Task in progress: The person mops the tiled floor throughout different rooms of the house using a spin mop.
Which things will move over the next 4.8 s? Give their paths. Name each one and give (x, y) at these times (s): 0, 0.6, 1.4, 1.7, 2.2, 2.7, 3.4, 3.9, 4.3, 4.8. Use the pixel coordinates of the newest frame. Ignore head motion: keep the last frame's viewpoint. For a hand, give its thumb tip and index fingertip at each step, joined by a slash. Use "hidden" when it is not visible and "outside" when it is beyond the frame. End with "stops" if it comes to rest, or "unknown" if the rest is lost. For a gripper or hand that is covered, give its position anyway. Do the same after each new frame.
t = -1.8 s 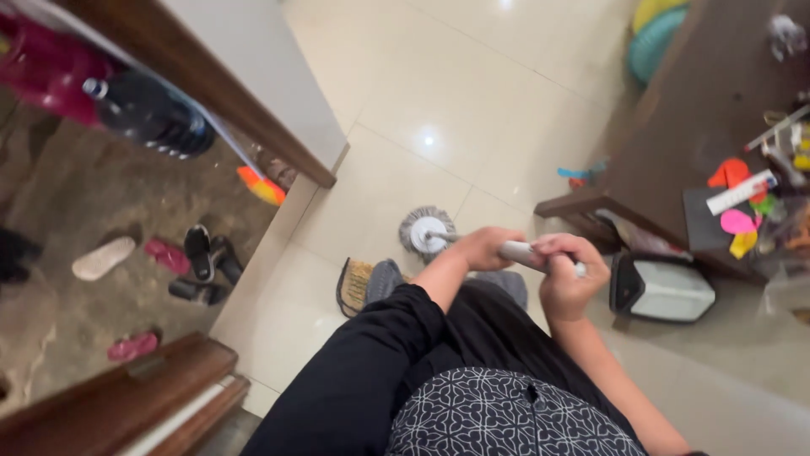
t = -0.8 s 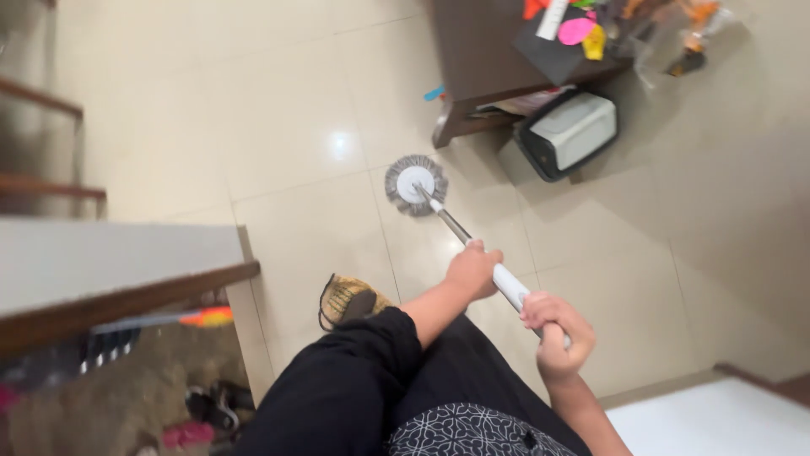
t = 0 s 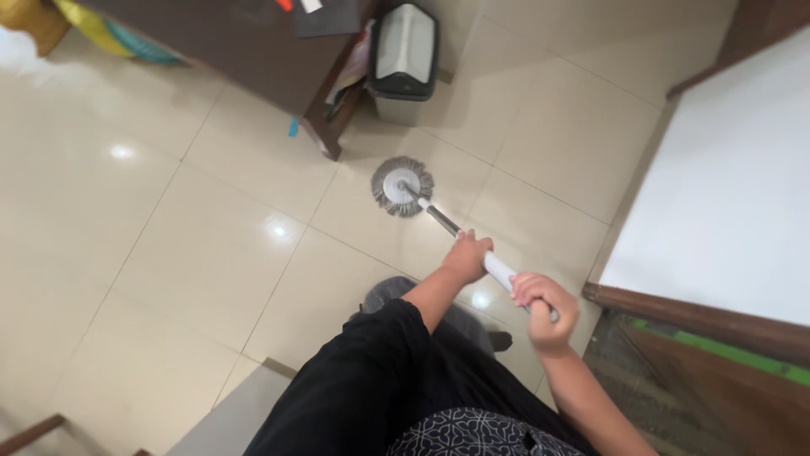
spin mop with round grey head: (440, 218) (497, 212) (591, 216) (605, 268) (569, 320) (463, 235) outside (444, 362) (476, 318) (560, 329)
left hand: (490, 261)/(488, 252) (514, 265)/(522, 255) (569, 272)/(582, 264) (590, 334)/(602, 323) (564, 392)/(573, 379) (463, 282)/(467, 273) outside (433, 398)/(442, 381) (458, 338)/(468, 331) (506, 349)/(514, 340)
right hand: (535, 297)/(525, 302) (574, 308)/(565, 313) (631, 312)/(621, 312) (657, 390)/(647, 385) outside/(630, 453) (503, 325)/(492, 330) outside outside (482, 412)/(479, 406) (513, 390)/(512, 384)

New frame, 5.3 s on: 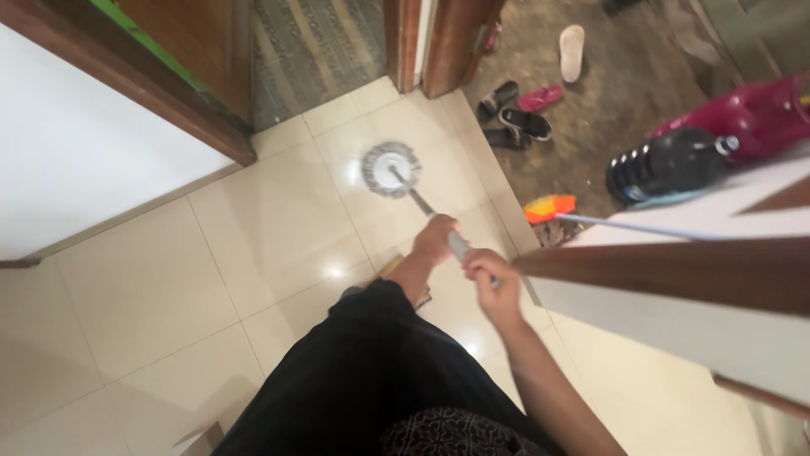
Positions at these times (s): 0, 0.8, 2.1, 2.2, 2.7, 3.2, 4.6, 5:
spin mop with round grey head: (419, 200) (328, 296) (190, 115) (188, 111) (236, 125) (268, 101) (236, 37) (292, 3)
left hand: (468, 246)/(456, 234) (379, 297)/(376, 290) (256, 162)/(251, 160) (250, 157)/(247, 157) (295, 185)/(288, 181) (301, 178)/(300, 175) (311, 98)/(297, 94) (349, 68)/(349, 68)
right hand: (478, 269)/(470, 273) (389, 329)/(391, 336) (215, 162)/(207, 167) (200, 162)/(193, 166) (243, 195)/(236, 199) (239, 175)/(231, 179) (283, 50)/(279, 52) (317, 17)/(305, 18)

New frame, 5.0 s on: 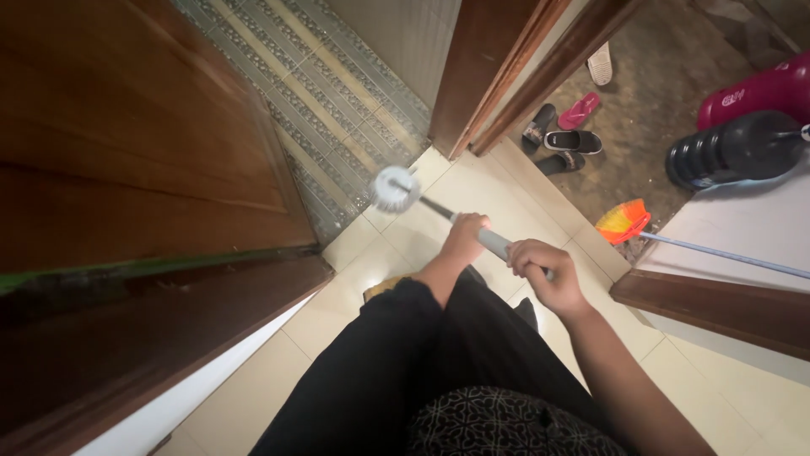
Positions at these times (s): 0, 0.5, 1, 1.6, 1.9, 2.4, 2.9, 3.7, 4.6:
spin mop with round grey head: (434, 206) (356, 203) (388, 172) (337, 203) (358, 186) (383, 113) (338, 158) (297, 148) (383, 40)
left hand: (484, 229)/(484, 229) (415, 224)/(407, 224) (449, 197)/(438, 196) (402, 211)/(397, 212) (428, 193)/(416, 193) (449, 138)/(445, 121) (393, 166)/(384, 156) (365, 134)/(356, 122) (438, 79)/(433, 66)
right hand: (527, 266)/(521, 276) (429, 244)/(428, 252) (458, 222)/(454, 230) (411, 214)/(409, 223) (430, 180)/(434, 205) (485, 54)/(490, 90) (385, 107)/(404, 127) (328, 50)/(339, 77) (384, 6)/(409, 23)

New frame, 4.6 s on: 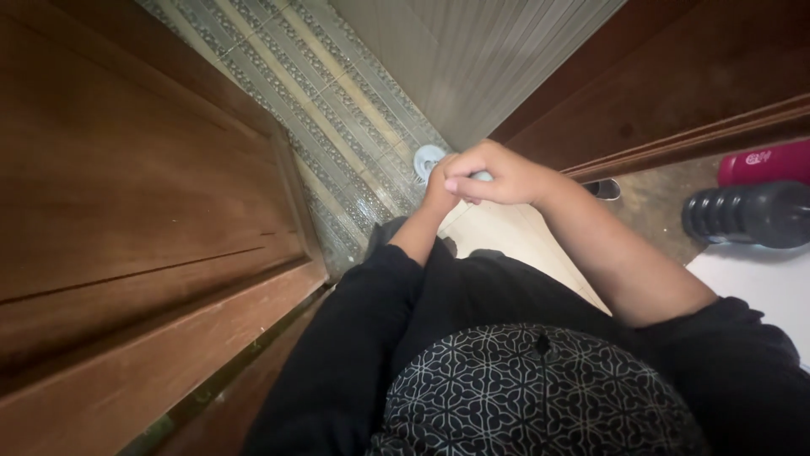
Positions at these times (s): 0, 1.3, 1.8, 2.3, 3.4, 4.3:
spin mop with round grey head: (432, 165) hidden (400, 138) (369, 175) (393, 139) (403, 130)
left hand: (478, 180)/(473, 166) (552, 111)/(548, 100) (492, 136)/(491, 146) (427, 179)/(430, 174) (445, 154)/(447, 166) (453, 153)/(449, 166)
right hand: (450, 185)/(472, 195) (404, 181)/(429, 194) (364, 190)/(403, 193) (341, 160)/(368, 182) (403, 153)/(424, 180) (396, 134)/(418, 159)

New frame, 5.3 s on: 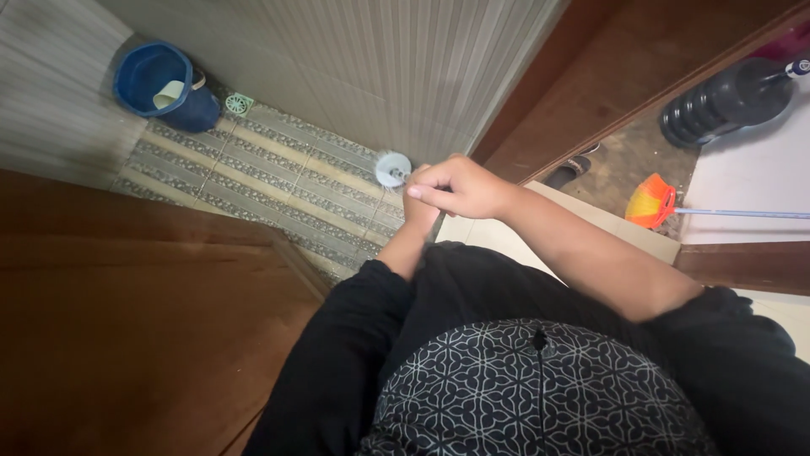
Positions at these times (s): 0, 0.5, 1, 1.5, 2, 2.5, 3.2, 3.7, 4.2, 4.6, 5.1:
spin mop with round grey head: (401, 174) (406, 180) (361, 143) (390, 168) (283, 119) (231, 53) (199, 11) outside (197, 42) stops
left hand: (449, 177)/(445, 184) (443, 174)/(441, 169) (409, 140)/(403, 136) (416, 129)/(414, 131) (290, 77)/(285, 76) (183, 0)/(166, 2) outside outside outside outside (777, 176)/(809, 127)
right hand: (412, 192)/(425, 200) (392, 177)/(415, 182) (399, 122)/(415, 138) (337, 69)/(376, 93) (191, 3)/(225, 30) outside outside outside outside outside (798, 122)/(759, 102)

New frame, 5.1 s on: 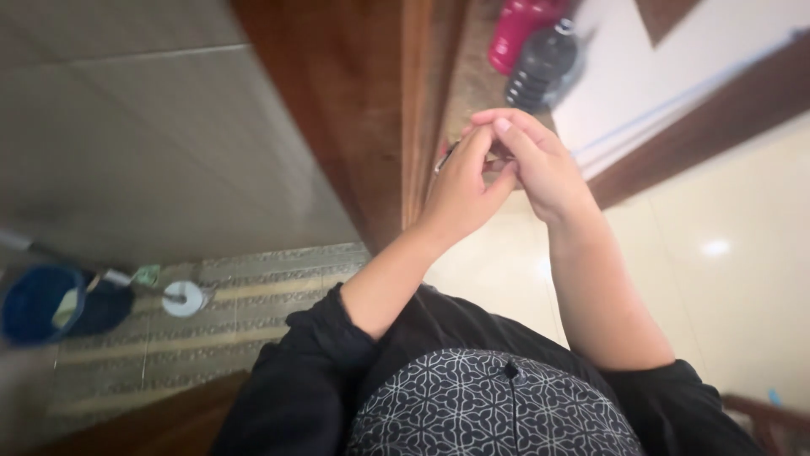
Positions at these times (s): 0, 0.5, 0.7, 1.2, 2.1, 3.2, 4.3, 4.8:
orange broom with light blue handle: (671, 104) (671, 104) (671, 104) (671, 104) (651, 91) (555, 19) outside outside
left hand: (515, 163)/(506, 127) (603, 126)/(610, 109) (618, 80)/(623, 68) (698, 46)/(697, 31) (708, 40)/(720, 27) outside outside outside
right hand: (503, 122)/(477, 119) (603, 102)/(589, 95) (614, 57)/(600, 56) (693, 20)/(686, 21) (688, 55)/(687, 56) outside outside outside

